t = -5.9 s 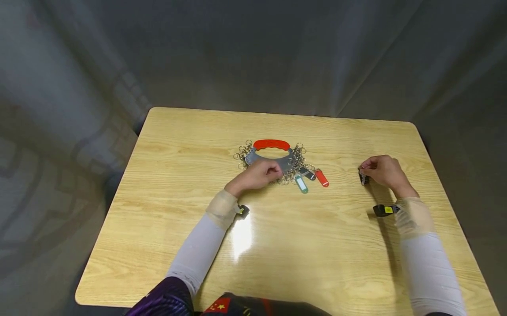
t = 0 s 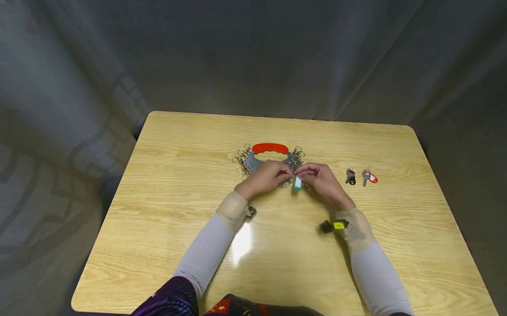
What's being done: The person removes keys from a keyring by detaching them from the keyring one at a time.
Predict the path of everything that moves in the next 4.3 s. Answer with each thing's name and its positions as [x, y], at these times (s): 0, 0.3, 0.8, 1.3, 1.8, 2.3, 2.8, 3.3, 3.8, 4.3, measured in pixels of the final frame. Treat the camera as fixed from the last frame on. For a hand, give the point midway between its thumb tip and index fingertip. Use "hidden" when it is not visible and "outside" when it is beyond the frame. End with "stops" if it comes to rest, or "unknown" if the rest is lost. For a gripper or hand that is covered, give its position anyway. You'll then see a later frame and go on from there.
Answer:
left hand: [295, 178] [295, 179] [294, 178] [294, 178] [293, 179] [288, 180] [294, 181] [292, 176] [292, 173] [295, 167]

